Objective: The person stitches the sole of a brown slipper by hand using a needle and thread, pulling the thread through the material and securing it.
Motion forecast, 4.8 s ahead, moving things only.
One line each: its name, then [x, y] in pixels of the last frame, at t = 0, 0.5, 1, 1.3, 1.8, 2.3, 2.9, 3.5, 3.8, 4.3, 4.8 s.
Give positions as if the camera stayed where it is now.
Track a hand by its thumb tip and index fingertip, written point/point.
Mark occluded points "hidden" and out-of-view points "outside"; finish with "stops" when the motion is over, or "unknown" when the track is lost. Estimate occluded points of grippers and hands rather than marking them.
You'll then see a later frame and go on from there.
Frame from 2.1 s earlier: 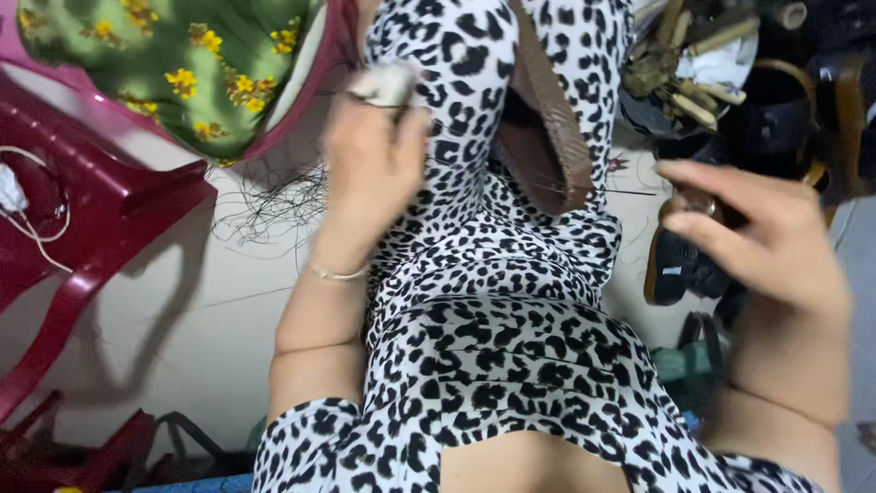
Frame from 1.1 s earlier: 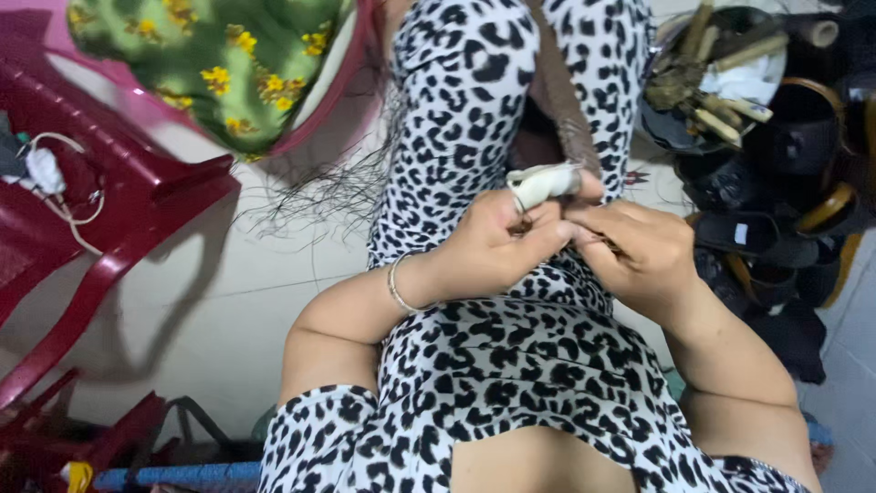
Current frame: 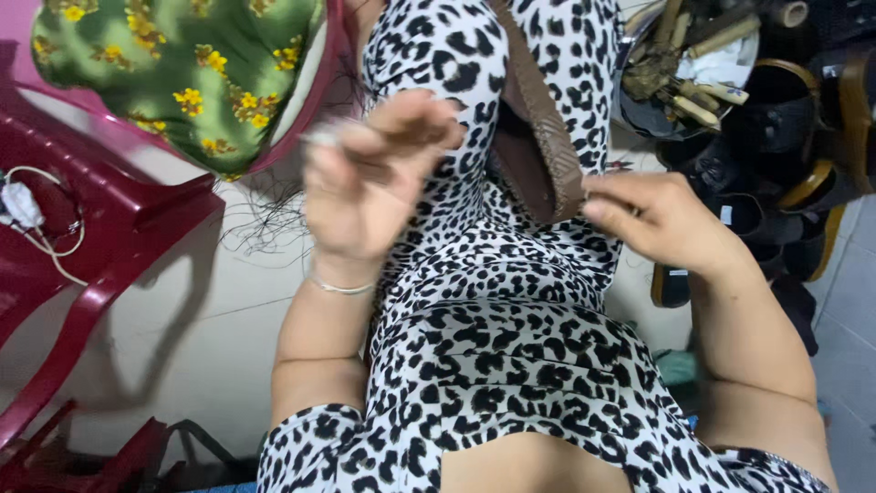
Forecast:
brown slipper: [534, 120] [534, 120] [523, 110] [527, 107] [561, 84] [549, 110] [562, 96] [555, 88] [557, 91] [557, 91] [554, 79]
stitching awl: [616, 204] [592, 176] [560, 141] [551, 114] [606, 140] [664, 167] [638, 204] [575, 185] [590, 190] [597, 191] [660, 200]
brown stitching thread: [527, 185] [523, 179] [500, 174] [524, 179] [530, 204] [350, 164] [553, 196] [548, 195] [555, 202] [575, 190] [590, 203]
left hand: [329, 154]/[377, 145] [352, 92]/[398, 91] [383, 175]/[396, 164] [292, 159]/[282, 159] [533, 239]/[499, 224] [370, 145]/[350, 118] [576, 221]/[550, 132] [574, 218]/[544, 124] [538, 255]/[555, 225] [534, 216]/[539, 204] [566, 204]/[568, 164]
right hand: [586, 212]/[569, 187] [648, 113]/[630, 162] [539, 154]/[542, 123] [520, 133]/[534, 77] [603, 113]/[620, 88] [655, 163]/[659, 99] [657, 218]/[591, 191] [580, 191]/[582, 170] [594, 202]/[592, 171] [683, 255]/[605, 181] [627, 197]/[617, 201]

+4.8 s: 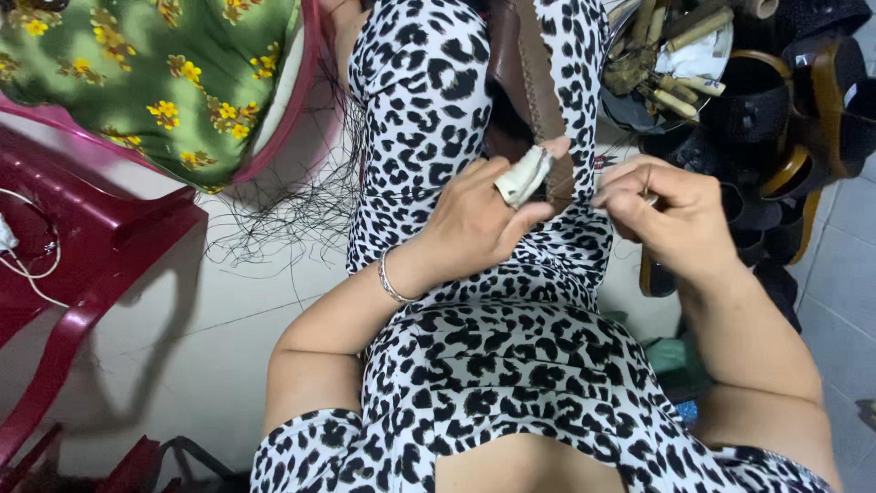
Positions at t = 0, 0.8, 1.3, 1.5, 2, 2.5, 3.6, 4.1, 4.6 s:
stitching awl: [641, 200] [592, 249] [613, 239] [623, 235] [647, 224] [607, 214] [638, 169] [617, 183] [598, 194]
brown stitching thread: [572, 205] [533, 202] [531, 195] [516, 203] [507, 194] [572, 184] [518, 189] [526, 195] [508, 149]
left hand: [549, 208]/[549, 168] [503, 170]/[501, 134] [496, 217]/[495, 219] [501, 242]/[483, 251] [323, 120]/[379, 139] [539, 201]/[533, 167] [339, 111]/[323, 146] [556, 230]/[533, 108] [571, 219]/[554, 115]
right hand: [608, 198]/[598, 202] [592, 228]/[592, 257] [797, 61]/[780, 51] [776, 79]/[758, 62] [615, 218]/[588, 232] [622, 180]/[596, 204] [639, 173]/[627, 142] [618, 202]/[579, 176] [648, 205]/[583, 171]

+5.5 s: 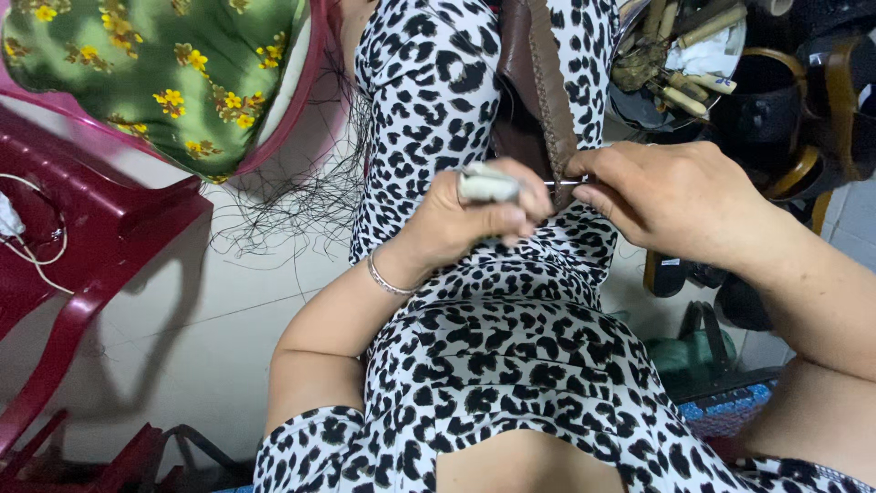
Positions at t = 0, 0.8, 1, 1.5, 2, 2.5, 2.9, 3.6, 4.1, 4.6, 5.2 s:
brown slipper: [537, 93] [537, 93] [537, 93] [537, 93] [528, 87] [524, 83] [517, 80] [506, 83] [506, 83] [496, 82] [554, 106]
stitching awl: [578, 181] [651, 196] [646, 188] [662, 164] [632, 174] [616, 189] hidden hidden [763, 138] [602, 186] [549, 229]
brown stitching thread: [545, 189] [559, 190] [545, 194] [613, 166] [629, 152] [600, 151] [487, 164] hidden hidden [449, 171] [480, 206]
left hand: [525, 219]/[542, 207] [534, 184]/[526, 184] [518, 178]/[507, 194] [377, 127]/[372, 111] [557, 205]/[544, 162] [549, 168]/[524, 186] [571, 219]/[521, 194] [469, 198]/[475, 204] [251, 180]/[245, 171] [525, 206]/[462, 216] [525, 246]/[469, 235]
right hand: [584, 192]/[579, 167] [664, 207]/[604, 172] [667, 183]/[597, 170] [658, 188]/[635, 131] [622, 185]/[595, 151] [632, 154]/[597, 168] [631, 162]/[597, 199] unknown

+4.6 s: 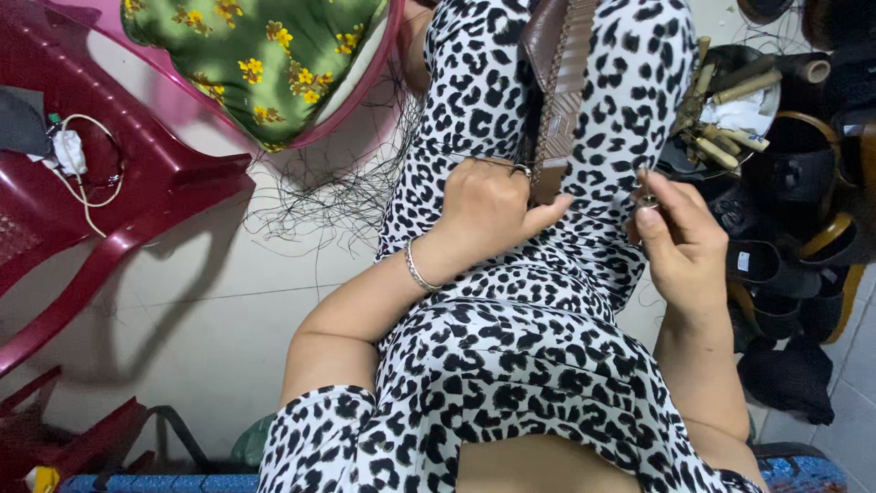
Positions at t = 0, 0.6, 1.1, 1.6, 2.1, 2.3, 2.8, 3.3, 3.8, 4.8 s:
brown slipper: [561, 89] [613, 115] [585, 97] [566, 95] [566, 92] [568, 92] stops
stitching awl: [646, 200] [591, 232] [578, 205] [586, 204] [558, 198] [554, 198] [571, 200] [562, 202] stops
brown stitching thread: [504, 164] [528, 200] [521, 185] [512, 180] [503, 175] [500, 173] [505, 178] [505, 175] [509, 179] [511, 181]
left hand: [572, 205]/[507, 210] [567, 243]/[513, 228] [575, 238]/[511, 218] [544, 218]/[494, 210] [536, 213]/[488, 210] [540, 214]/[490, 211] [546, 219]/[498, 214] [551, 220]/[504, 212] [542, 209]/[500, 217] [549, 222]/[506, 212]
right hand: [643, 212]/[646, 175] [587, 234]/[584, 202] [584, 215]/[581, 184] [586, 215]/[580, 178] [571, 212]/[555, 186] [574, 214]/[555, 191] [590, 213]/[568, 191] [582, 215]/[560, 197] [590, 224]/[559, 194] [567, 205]/[558, 195]

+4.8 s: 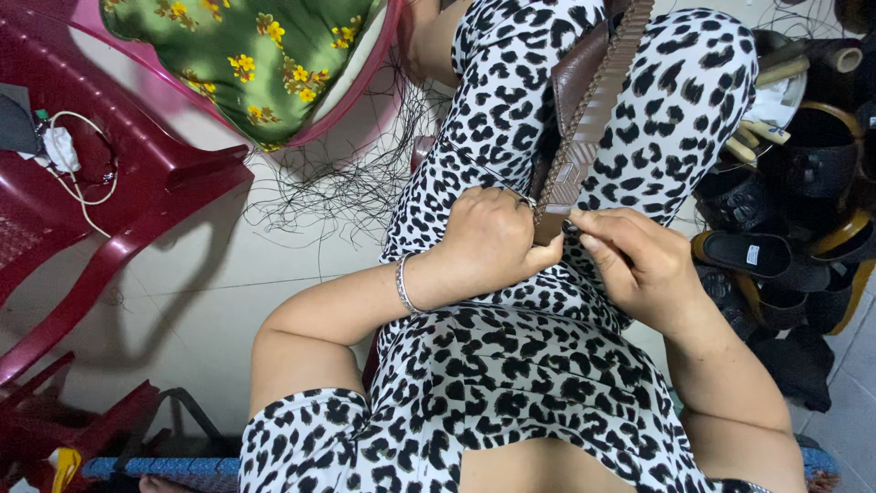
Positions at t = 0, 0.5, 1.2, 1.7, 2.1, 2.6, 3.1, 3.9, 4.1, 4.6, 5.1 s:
brown slipper: [591, 110] [591, 109] [589, 114] [593, 111] [594, 113] [585, 113] [584, 111] [586, 107] [590, 105] [589, 124] [587, 129]
stitching awl: [575, 227] [574, 228] [576, 230] [579, 235] [577, 235] [569, 227] [569, 226] [574, 209] [586, 210] [588, 226] [586, 234]
brown stitching thread: [523, 200] [522, 200] [522, 198] [526, 203] [524, 204] [518, 198] [515, 197] [525, 193] [521, 197] [537, 206] [537, 249]
left hand: [562, 245]/[517, 231] [561, 245]/[517, 232] [564, 246]/[516, 233] [564, 253]/[518, 239] [555, 241]/[514, 243] [561, 244]/[511, 232] [559, 241]/[511, 229] [563, 235]/[516, 228] [566, 244]/[519, 232] [532, 201]/[541, 184] [521, 304]/[529, 289]
right hand: [582, 233]/[573, 222] [584, 234]/[571, 220] [589, 237]/[574, 220] [590, 248]/[572, 221] [593, 258]/[575, 224] [582, 235]/[565, 213] [571, 229]/[565, 208] [571, 206]/[569, 203] [575, 216]/[588, 183] [579, 234]/[603, 181] [578, 242]/[599, 194]

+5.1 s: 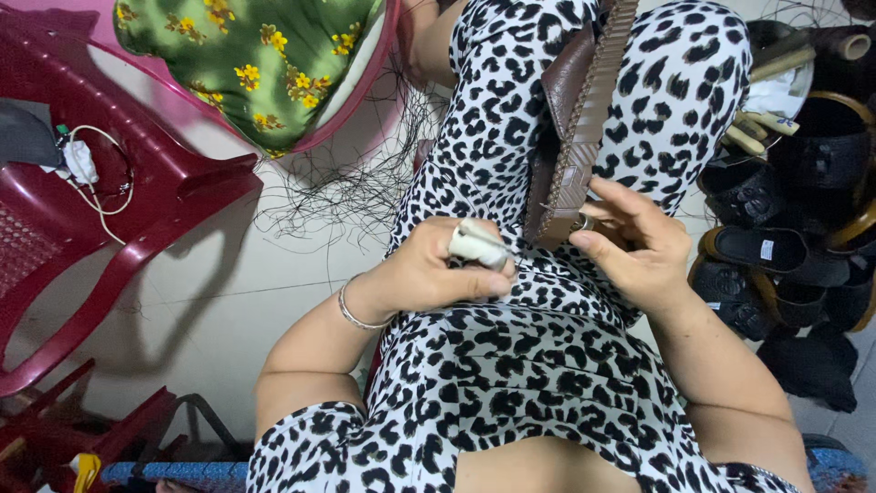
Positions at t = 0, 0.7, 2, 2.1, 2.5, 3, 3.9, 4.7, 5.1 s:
brown slipper: [580, 116] [577, 118] [571, 111] [579, 112] [576, 117] [581, 108] [591, 91] [567, 90] [599, 104]
stitching awl: [583, 222] [582, 222] [622, 241] [602, 235] [794, 270] hidden hidden [755, 276] [748, 264]
brown stitching thread: [527, 233] [547, 213] [589, 232] [582, 230] [694, 240] [668, 242] [614, 245] [775, 260] [768, 221]
left hand: [513, 289]/[520, 273] [543, 229]/[546, 214] [574, 235]/[557, 142] [578, 237]/[560, 135] [570, 234]/[565, 148] [581, 230]/[555, 140] [581, 226]/[570, 161] [526, 224]/[525, 208] [508, 217]/[530, 201]
right hand: [575, 231]/[594, 181] [573, 235]/[587, 192] [612, 248]/[630, 187] [609, 232]/[609, 187] [843, 254]/[820, 255] unknown

